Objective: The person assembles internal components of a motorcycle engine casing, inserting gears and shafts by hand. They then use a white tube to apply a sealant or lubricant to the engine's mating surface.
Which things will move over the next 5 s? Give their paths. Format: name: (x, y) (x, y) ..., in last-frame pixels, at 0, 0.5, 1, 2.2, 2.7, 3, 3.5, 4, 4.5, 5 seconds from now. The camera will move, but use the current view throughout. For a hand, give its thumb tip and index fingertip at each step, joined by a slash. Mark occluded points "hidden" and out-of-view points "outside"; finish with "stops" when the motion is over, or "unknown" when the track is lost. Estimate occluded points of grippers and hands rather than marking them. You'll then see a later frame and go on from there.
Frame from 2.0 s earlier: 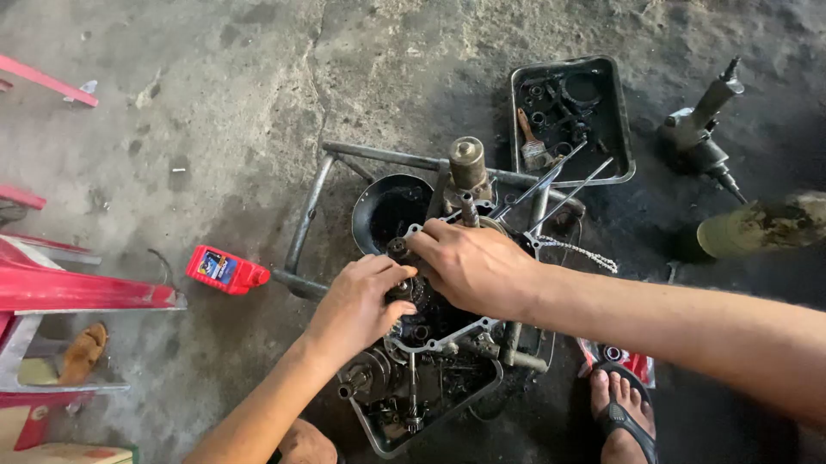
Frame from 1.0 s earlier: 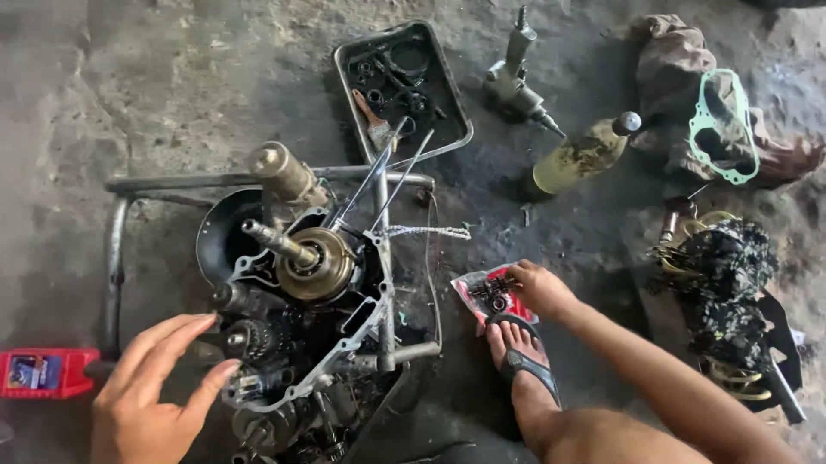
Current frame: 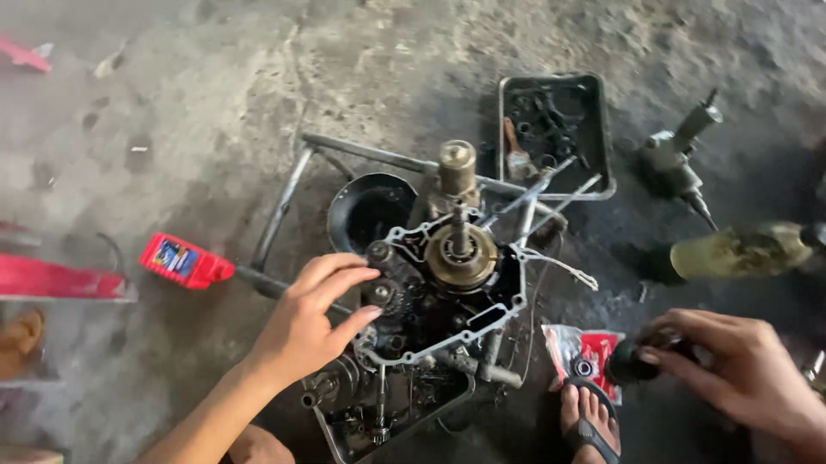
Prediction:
steel transmission shaft with gears: (641, 357) (412, 298) (394, 278) (401, 284) (408, 282) stops
dark gear shift drum with forks: (381, 255) (381, 255) (381, 255) (381, 255) (363, 254) (373, 250) (378, 232) (374, 239) (379, 239) (382, 241)
left hand: (374, 312)/(370, 271) (367, 313)/(366, 287) (361, 313)/(361, 286) (352, 290)/(353, 271) (361, 271)/(355, 244) (381, 268)/(377, 245) (389, 256)/(372, 240) (383, 247)/(367, 239) (393, 252)/(370, 244) (393, 253)/(376, 243)
right hand: (655, 363)/(650, 342) (403, 301)/(410, 283) (392, 270)/(397, 254) (393, 278)/(403, 255) (398, 275)/(389, 257) (391, 283)/(406, 254) (422, 258)/(431, 236) (396, 272)/(388, 251) (395, 269)/(392, 245) (393, 268)/(397, 245)

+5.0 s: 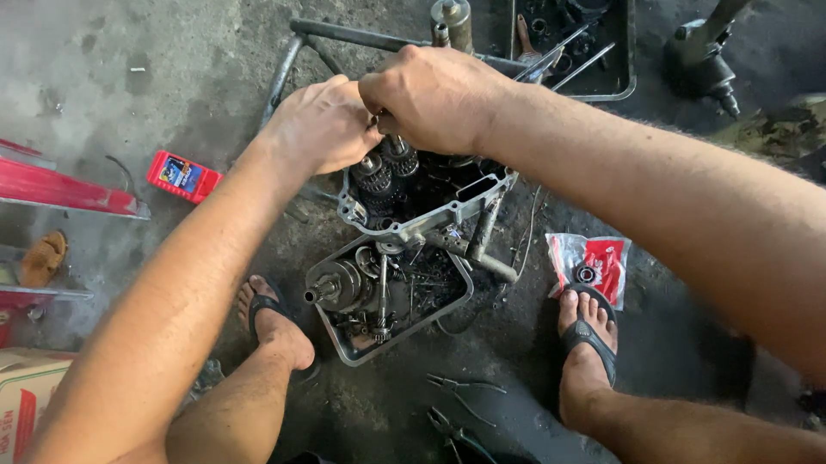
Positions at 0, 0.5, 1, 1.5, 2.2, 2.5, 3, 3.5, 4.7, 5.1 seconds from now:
left hand: (383, 127)/(367, 121) (387, 126)/(350, 130) (391, 126)/(358, 129) (374, 125)/(355, 124) (378, 134)/(357, 120) (372, 131)/(358, 115) (373, 134)/(363, 116) (370, 136)/(363, 119) stops

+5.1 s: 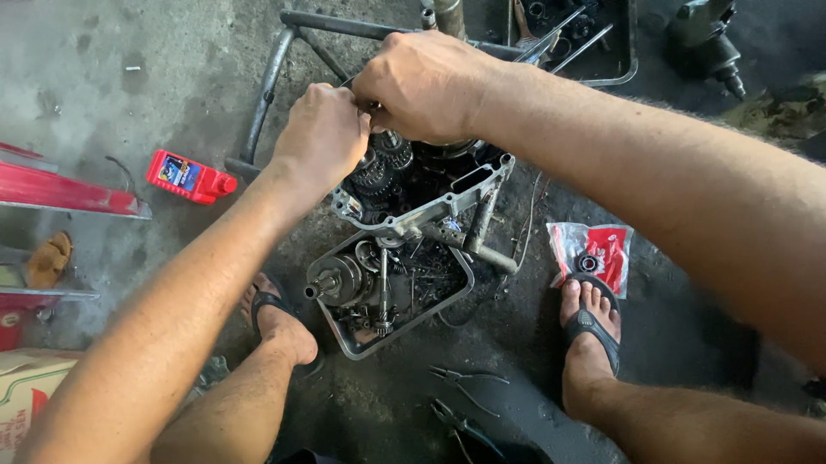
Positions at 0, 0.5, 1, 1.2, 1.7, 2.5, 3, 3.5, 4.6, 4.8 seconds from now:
dark gear shift drum with forks: (365, 110) (359, 113) (363, 114) (359, 112) (359, 111) (349, 117) (348, 117) (351, 118) (344, 118) (344, 115)
left hand: (367, 116)/(353, 121) (367, 126)/(352, 122) (371, 118)/(352, 123) (362, 120)/(350, 120) (365, 119)/(346, 118) (362, 120)/(337, 113) stops
right hand: (373, 123)/(370, 107) (369, 138)/(375, 107) (373, 129)/(381, 107) (372, 130)/(375, 108) (372, 130)/(381, 103) (393, 138)/(363, 106) (393, 148)/(358, 109) (395, 146)/(364, 110) (398, 145)/(361, 116) (386, 170)/(358, 103)

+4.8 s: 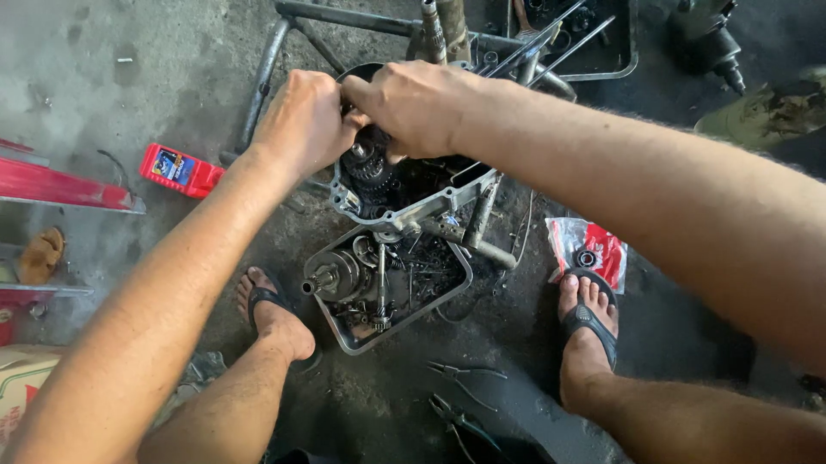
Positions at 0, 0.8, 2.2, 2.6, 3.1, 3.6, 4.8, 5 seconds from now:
dark gear shift drum with forks: (348, 110) (351, 106) (364, 103) (364, 105) (363, 105) (352, 98) (347, 105) (347, 106)
left hand: (362, 116)/(337, 111) (361, 114)/(352, 108) (374, 115)/(357, 115) (372, 115)/(357, 114) (375, 110)/(356, 115) (362, 106)/(350, 96) (365, 106)/(363, 99) (362, 103)/(356, 102)
right hand: (390, 165)/(363, 97) (378, 124)/(382, 101) (384, 120)/(381, 98) (377, 120)/(375, 97) (381, 119)/(382, 96) (379, 115)/(380, 91) (625, 126)/(617, 101) (638, 127)/(629, 107)

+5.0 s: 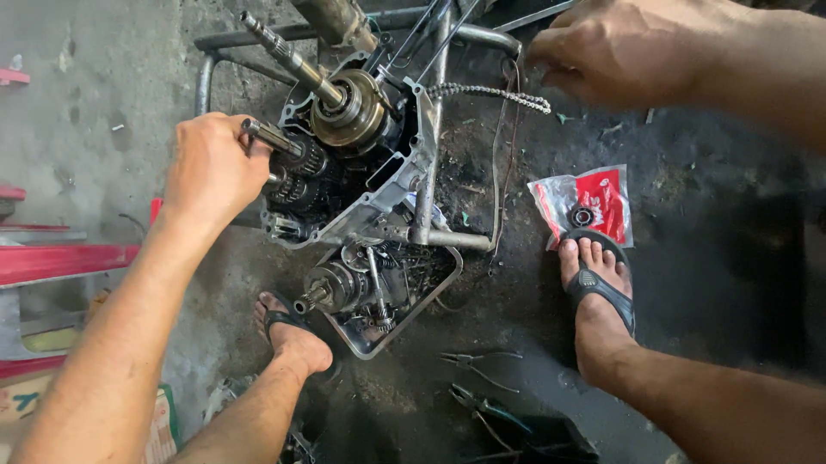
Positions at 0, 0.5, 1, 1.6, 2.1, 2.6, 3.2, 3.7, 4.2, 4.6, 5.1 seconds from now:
dark gear shift drum with forks: (249, 144) (251, 137) (233, 148) (270, 156) (259, 162) (257, 161) (254, 170) (261, 169) (254, 170) (258, 173) (252, 168)
left hand: (264, 137)/(258, 137) (263, 130)/(255, 136) (250, 144)/(254, 121) (285, 170)/(272, 151) (285, 161)/(269, 164) (290, 170)/(276, 159) (280, 181)/(271, 157) (281, 184)/(279, 159) (273, 190)/(267, 155) (264, 187)/(269, 150) (283, 175)/(273, 157)
right hand: (551, 78)/(538, 57) (547, 90)/(526, 64) (465, 108)/(475, 90) (250, 159)/(235, 129) (267, 181)/(277, 160) (260, 189)/(267, 173) (263, 186)/(285, 157) (261, 193)/(269, 165) (265, 190)/(275, 161) (272, 192)/(275, 165) (254, 190)/(266, 166)

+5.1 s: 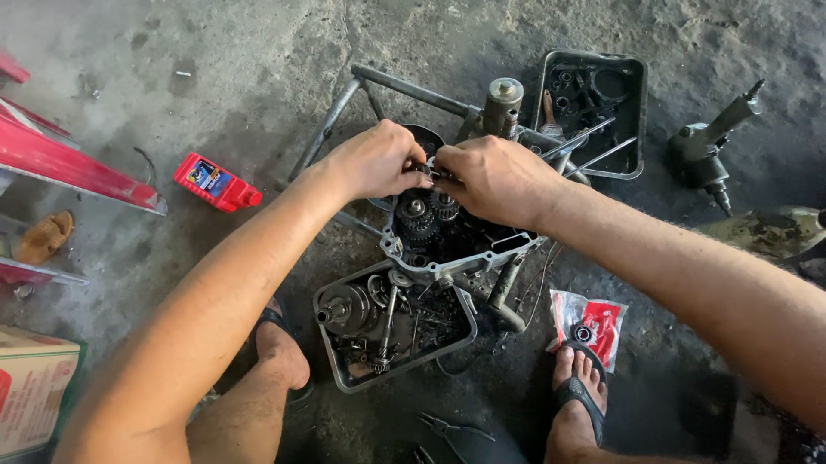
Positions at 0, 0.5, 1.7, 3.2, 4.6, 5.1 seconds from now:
dark gear shift drum with forks: (419, 169) (419, 173) (410, 169) (414, 175) (448, 146) (448, 146)
left hand: (429, 184)/(421, 166) (398, 214)/(427, 162) (391, 217)/(394, 180) (396, 218)/(398, 183) (427, 311)/(453, 314) (427, 295)/(448, 297)
right hand: (436, 190)/(451, 176) (443, 190)/(448, 172) (430, 166)/(428, 133) (421, 176)/(399, 163) (581, 337)/(559, 330) (571, 331)/(577, 334)

